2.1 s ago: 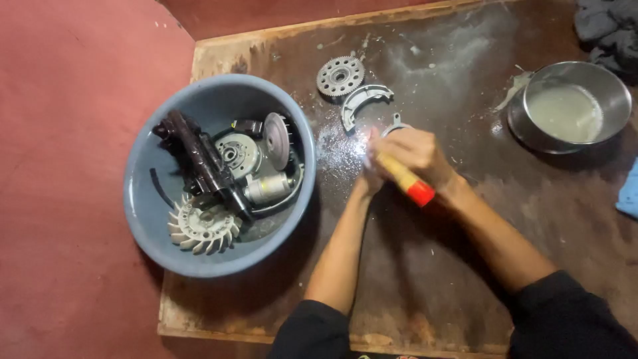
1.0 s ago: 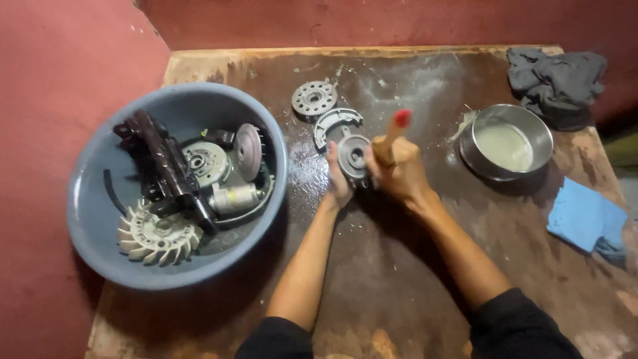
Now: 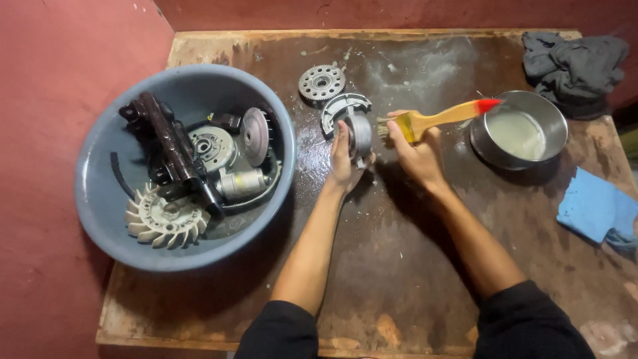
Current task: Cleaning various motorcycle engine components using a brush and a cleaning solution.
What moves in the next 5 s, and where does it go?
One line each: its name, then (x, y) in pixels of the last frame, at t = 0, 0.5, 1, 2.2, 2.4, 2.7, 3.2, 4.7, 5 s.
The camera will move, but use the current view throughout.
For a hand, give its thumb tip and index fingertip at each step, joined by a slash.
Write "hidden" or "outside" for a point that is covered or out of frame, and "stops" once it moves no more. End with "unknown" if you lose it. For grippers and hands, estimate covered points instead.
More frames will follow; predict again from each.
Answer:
wooden paintbrush with red tip: (437, 120) (382, 163) (390, 147) (514, 113) (514, 118) (550, 109) (560, 92) (405, 117) (373, 181)
small round metal housing: (359, 137) (361, 133) (347, 155) (358, 143) (366, 145) (367, 144) (366, 140) (360, 147) (339, 141)
left hand: (337, 123)/(365, 123) (345, 122)/(371, 120) (338, 142)/(348, 126) (338, 124)/(375, 127) (353, 124)/(382, 127) (351, 123)/(381, 124) (344, 123)/(380, 125) (349, 136)/(359, 131) (322, 137)/(346, 149)
right hand: (389, 127)/(388, 119) (359, 140)/(366, 146) (352, 138)/(354, 137) (501, 131)/(508, 126) (502, 129)/(509, 126) (525, 118)/(536, 116) (539, 94)/(538, 98) (362, 114)/(365, 116) (350, 156)/(356, 154)

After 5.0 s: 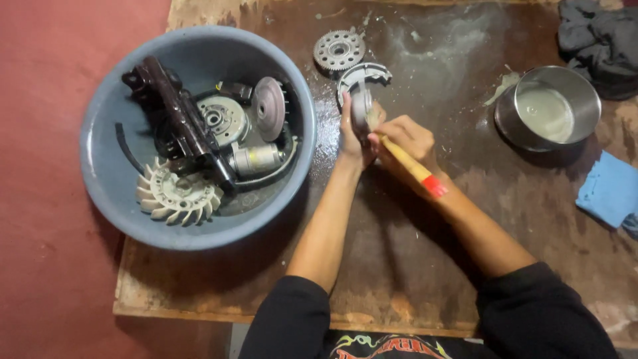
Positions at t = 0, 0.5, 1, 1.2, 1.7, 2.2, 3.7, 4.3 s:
wooden paintbrush with red tip: (401, 157) (398, 127) (441, 105) (484, 78) (456, 97) (426, 98) (435, 108) (581, 65)
small round metal housing: (361, 110) (378, 110) (385, 123) (386, 119) (386, 121) (375, 113) (386, 111) (388, 85)
left hand: (342, 105)/(368, 120) (367, 98)/(399, 101) (366, 99)/(401, 103) (367, 106)/(399, 90) (368, 101)/(403, 98) (350, 99)/(386, 89) (363, 110)/(382, 90) (389, 80)/(398, 77)
right hand: (377, 127)/(384, 126) (386, 98)/(386, 100) (400, 91)/(404, 91) (433, 70)/(434, 82) (393, 87)/(405, 83) (399, 91)/(401, 101) (400, 89)/(403, 96) (514, 68)/(509, 79)

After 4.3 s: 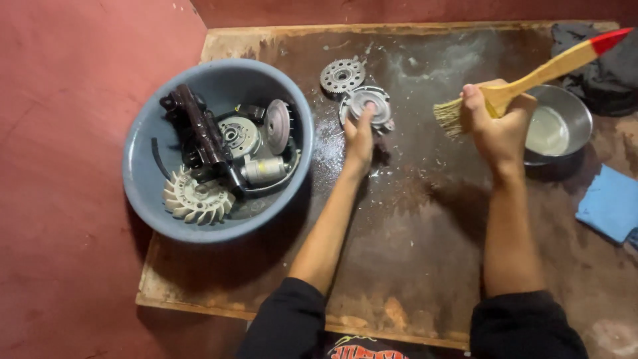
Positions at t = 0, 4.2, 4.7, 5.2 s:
wooden paintbrush with red tip: (523, 84) hidden (544, 105) (587, 109)
small round metal housing: (368, 107) (340, 63) stops
silver finned pulley disc: (278, 127) (261, 35) (392, 85) (396, 120)
left hand: (367, 102)/(377, 100) (242, 44)/(244, 32) (386, 95)/(385, 73) (381, 119)/(385, 79)

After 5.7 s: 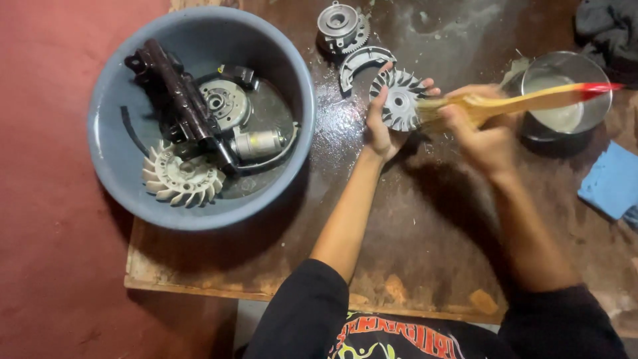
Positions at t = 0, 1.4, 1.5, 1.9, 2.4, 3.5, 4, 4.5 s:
wooden paintbrush with red tip: (508, 105) (464, 108) (469, 94) (507, 85) (445, 114) (539, 80) (591, 86) (612, 86)
silver finned pulley disc: (399, 101) (386, 100) (390, 102) (392, 102) (394, 103) (401, 104) (392, 82) (399, 83)
left hand: (380, 88)/(400, 65) (367, 90)/(392, 67) (370, 91)/(388, 62) (367, 92)/(383, 64) (376, 93)/(393, 68) (375, 88)/(400, 64) (390, 88)/(385, 79) (397, 87)/(391, 78)
right hand: (454, 110)/(461, 100) (411, 120)/(414, 116) (420, 101)/(423, 97) (447, 91)/(450, 89) (422, 107)/(428, 104) (505, 88)/(502, 88) (573, 96)/(574, 90) (583, 93)/(591, 90)

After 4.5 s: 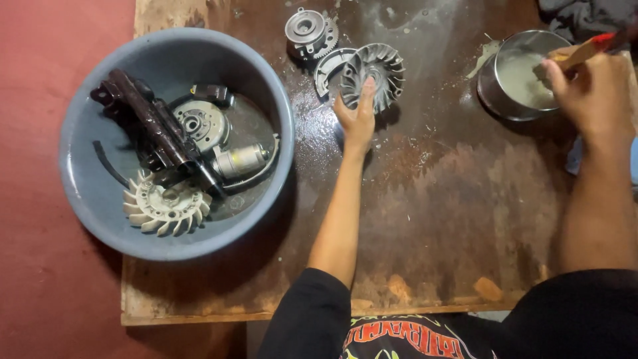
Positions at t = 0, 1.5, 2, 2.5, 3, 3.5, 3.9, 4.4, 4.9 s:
wooden paintbrush with red tip: (576, 56) (576, 70) stops
silver finned pulley disc: (372, 78) (377, 90) (378, 91) (372, 86) (373, 88) (383, 85) stops
dark gray rag: (588, 16) (588, 16) (550, 12) (495, 5) (464, 42) stops
left hand: (370, 83)/(363, 74) (335, 79)/(388, 56) (337, 79)/(385, 54) (332, 79)/(381, 52) (364, 87)/(370, 79) (378, 80)/(376, 76) (379, 79)/(374, 77) (381, 82)/(374, 83) (380, 82)/(371, 83)
right hand: (551, 66)/(559, 62) outside unknown

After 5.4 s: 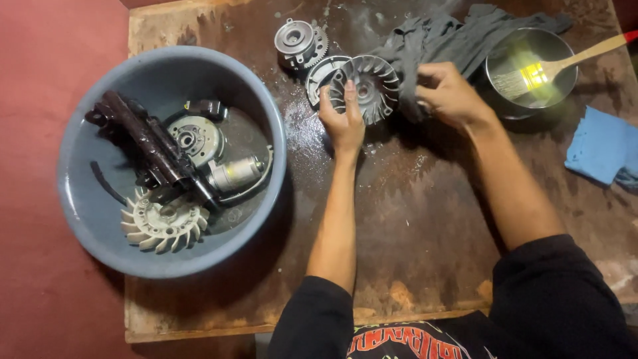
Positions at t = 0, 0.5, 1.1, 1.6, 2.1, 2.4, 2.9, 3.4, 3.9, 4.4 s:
wooden paintbrush with red tip: (560, 66) (560, 66) (560, 66) (560, 66) (560, 66) (560, 66) (544, 57) (571, 43) (544, 53) (544, 53)
silver finned pulley disc: (364, 91) (373, 87) (367, 87) (360, 89) (383, 85) (368, 95) (366, 101) (364, 100) stops
dark gray rag: (454, 42) (447, 42) (450, 45) (422, 69) (474, 36) (476, 35) (482, 28) (482, 28) (466, 25) (473, 8)
left hand: (347, 82)/(345, 82) (364, 90)/(354, 91) (343, 83)/(342, 80) (362, 91)/(373, 78) (366, 79)/(367, 78) (336, 81)/(371, 59) (331, 85)/(364, 58) (329, 85)/(362, 56) stops
right hand: (404, 88)/(398, 87) (405, 86)/(395, 79) (395, 79)/(387, 80) (391, 140)/(380, 132) (480, 9)/(475, 1) (523, 22)/(533, 14) (561, 35)/(601, 6) (550, 47)/(620, 10) (480, 34)/outside (508, 3)/outside

